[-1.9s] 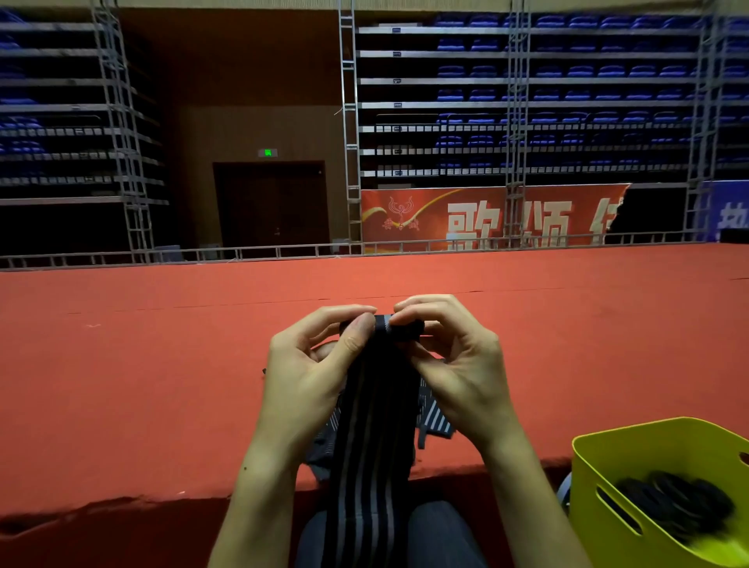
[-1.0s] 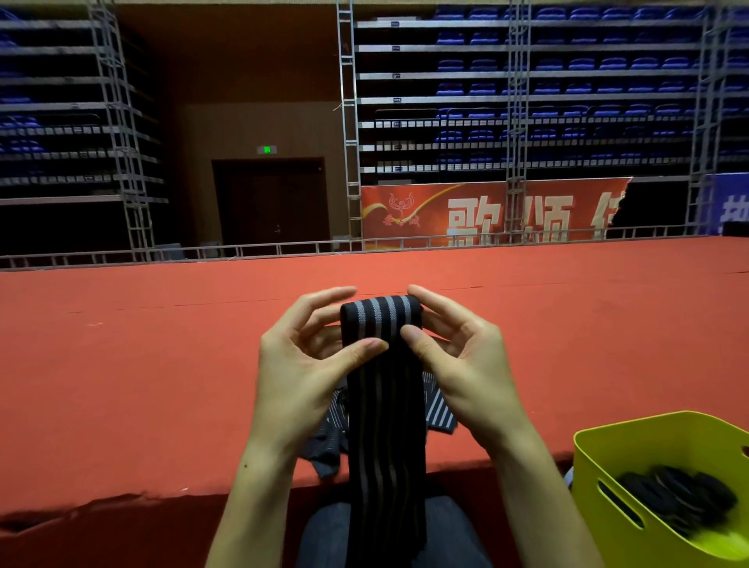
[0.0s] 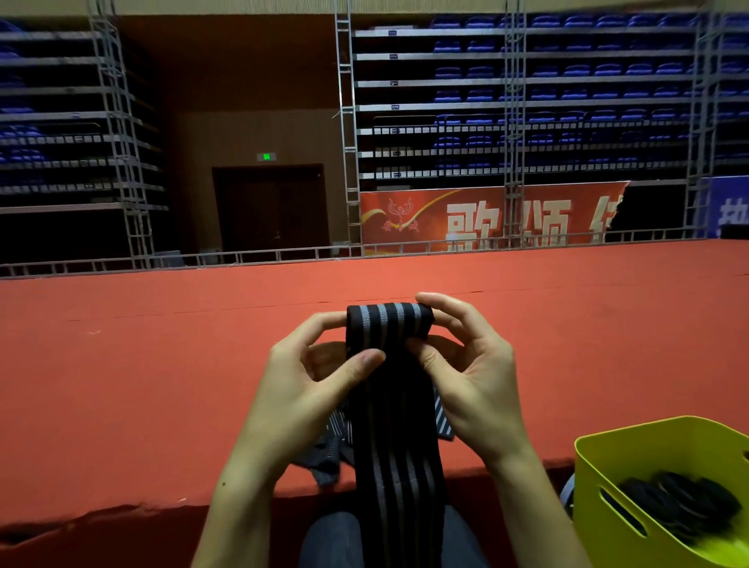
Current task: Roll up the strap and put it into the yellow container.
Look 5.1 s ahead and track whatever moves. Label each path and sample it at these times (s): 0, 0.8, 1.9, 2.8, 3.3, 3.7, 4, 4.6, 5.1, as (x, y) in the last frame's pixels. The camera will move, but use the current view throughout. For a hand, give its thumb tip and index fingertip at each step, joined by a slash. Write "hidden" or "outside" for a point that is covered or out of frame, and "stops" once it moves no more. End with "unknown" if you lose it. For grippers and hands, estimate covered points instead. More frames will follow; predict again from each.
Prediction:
black strap with wide grey stripes: (391, 375) (375, 393) (387, 381) (385, 383) (384, 380) (379, 381) (375, 390) (383, 388) (378, 368)
left hand: (374, 356)/(370, 325) (362, 363)/(348, 326) (378, 360)/(373, 324) (378, 357)/(370, 322) (381, 380)/(365, 323) (366, 343)/(368, 319) (371, 372)/(361, 334) (369, 366)/(366, 336) (363, 372)/(345, 313)
right hand: (414, 343)/(421, 301) (416, 368)/(411, 334) (412, 364)/(418, 334) (411, 367)/(414, 357) (404, 368)/(410, 317) (398, 375)/(409, 341) (406, 389)/(409, 357) (405, 390)/(410, 333) (409, 365)/(412, 312)

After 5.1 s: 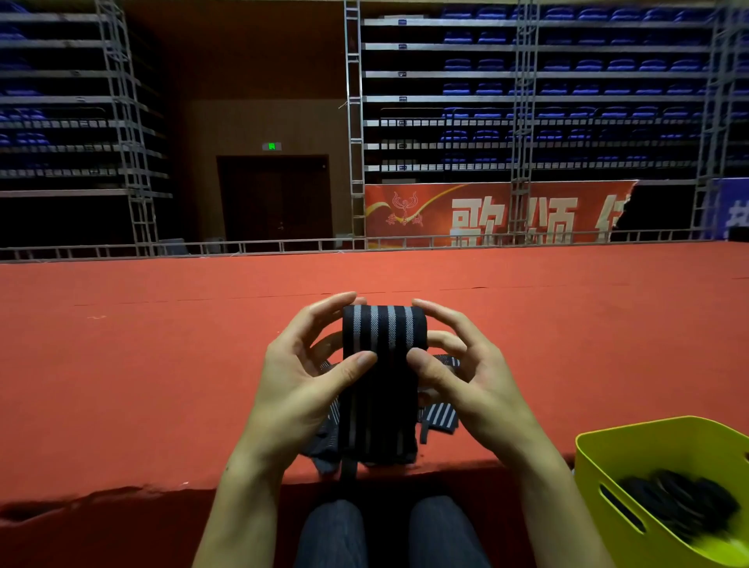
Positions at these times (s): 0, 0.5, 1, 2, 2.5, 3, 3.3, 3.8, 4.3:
black strap with wide grey stripes: (384, 357) (389, 351) (384, 350) (391, 353) (463, 369) (607, 403) (665, 422) (635, 461) (616, 495)
left hand: (370, 360)/(352, 302) (364, 343)/(360, 306) (363, 347)/(357, 317) (380, 364)/(366, 317) (446, 379)/(433, 341) (584, 420)/(571, 384) (643, 440)/(629, 411) (592, 429)/(595, 420) (594, 441)/(599, 430)
right hand: (416, 354)/(420, 302) (415, 372)/(424, 323) (422, 382)/(415, 327) (404, 389)/(413, 317) (467, 393)/(481, 341) (613, 431)/(625, 388) (676, 447)/(681, 409) (634, 476)/(628, 438) (614, 516)/(606, 478)

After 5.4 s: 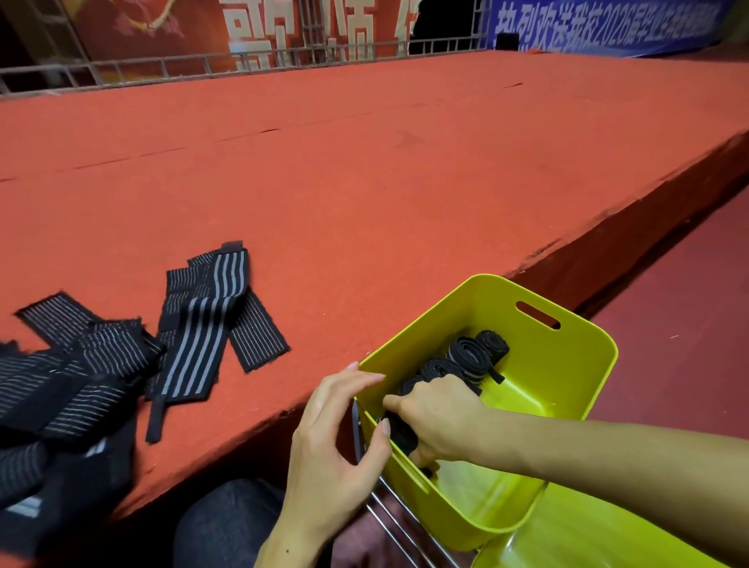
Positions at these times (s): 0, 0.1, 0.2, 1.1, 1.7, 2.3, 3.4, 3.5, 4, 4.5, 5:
black strap with thin white stripes: (53, 401) (53, 401) (53, 401) (53, 401) (53, 401) (53, 401) outside outside outside outside outside
left hand: (380, 423)/(381, 381) (384, 425)/(385, 383) (384, 426)/(384, 382) (392, 434)/(385, 384) (315, 380)/(297, 321) outside outside outside outside outside outside
right hand: (411, 452)/(394, 398) (409, 449)/(398, 402) (407, 443)/(401, 406) (415, 466)/(406, 392) (337, 381)/(344, 313) (37, 417)/(49, 361) outside outside outside outside outside

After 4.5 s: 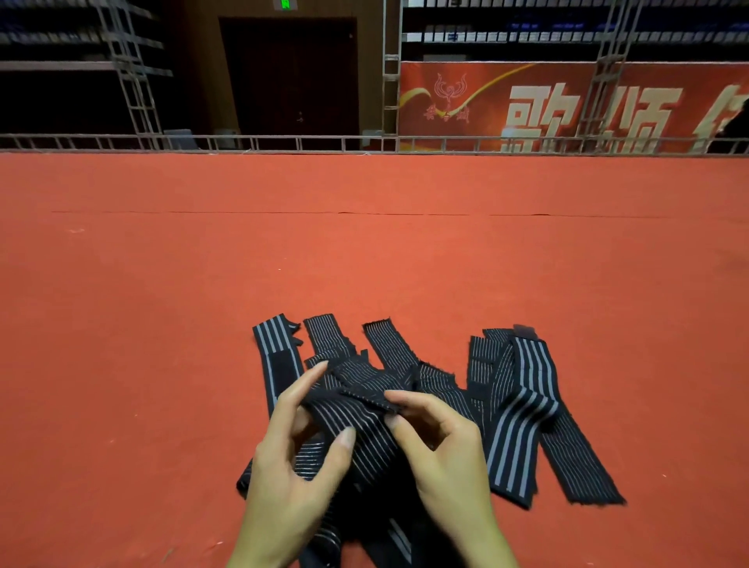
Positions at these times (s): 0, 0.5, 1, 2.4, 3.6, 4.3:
black strap with thin white stripes: (356, 433) (357, 432) (363, 431) (387, 364) (385, 404) (390, 409)
left hand: (347, 429)/(324, 366) (346, 413)/(332, 352) (344, 416)/(338, 354) (261, 351)/(231, 290) (374, 343)/(346, 270) (384, 352)/(360, 273)
right hand: (394, 420)/(387, 400) (383, 415)/(384, 394) (405, 397)/(400, 389) (562, 302)/(586, 254) (408, 351)/(407, 307) (417, 348)/(412, 316)

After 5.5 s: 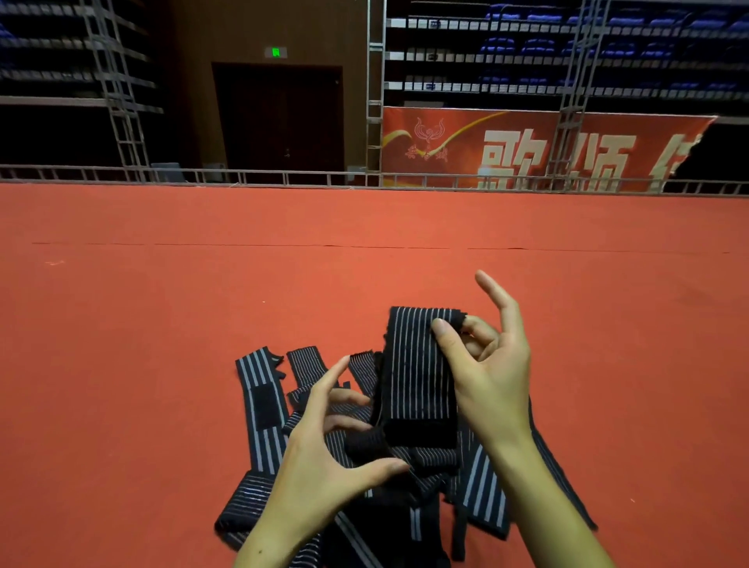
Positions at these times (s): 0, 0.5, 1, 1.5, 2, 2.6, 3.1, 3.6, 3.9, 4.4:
black strap with thin white stripes: (419, 381) (430, 372) (422, 365) (386, 397) (347, 393) (332, 391) (345, 382) (339, 396) (336, 390) (348, 401)
left hand: (406, 460)/(345, 351) (349, 428)/(324, 356) (338, 441)/(366, 382) (383, 343)/(345, 287) (328, 322)/(280, 280) (305, 316)/(261, 287) (313, 306)/(275, 278) (300, 296)/(262, 266) (307, 295)/(269, 263) (338, 332)/(303, 277)
right hand: (439, 321)/(479, 273) (477, 310)/(514, 268) (453, 310)/(483, 266) (403, 349)/(425, 294) (365, 444)/(414, 351) (368, 434)/(405, 358) (372, 422)/(411, 342) (381, 430)/(396, 371) (370, 431)/(393, 369) (371, 388)/(407, 325)

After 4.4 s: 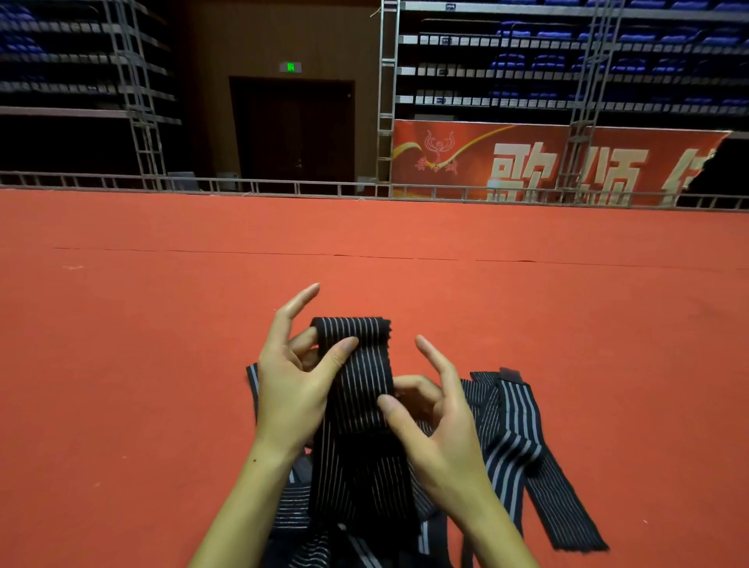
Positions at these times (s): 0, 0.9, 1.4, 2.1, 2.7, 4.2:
black strap with thin white stripes: (360, 410) (367, 451) (371, 424) (377, 450) (384, 450) (375, 445)
left hand: (351, 342)/(319, 287) (385, 403)/(348, 328) (343, 372)/(345, 341) (348, 396)/(343, 358) (369, 389)/(381, 371) (367, 372)/(372, 381)
right hand: (383, 398)/(419, 337) (384, 378)/(401, 346) (405, 366)/(417, 356) (409, 392)/(423, 371) (396, 384)/(414, 355) (397, 378)/(432, 332)

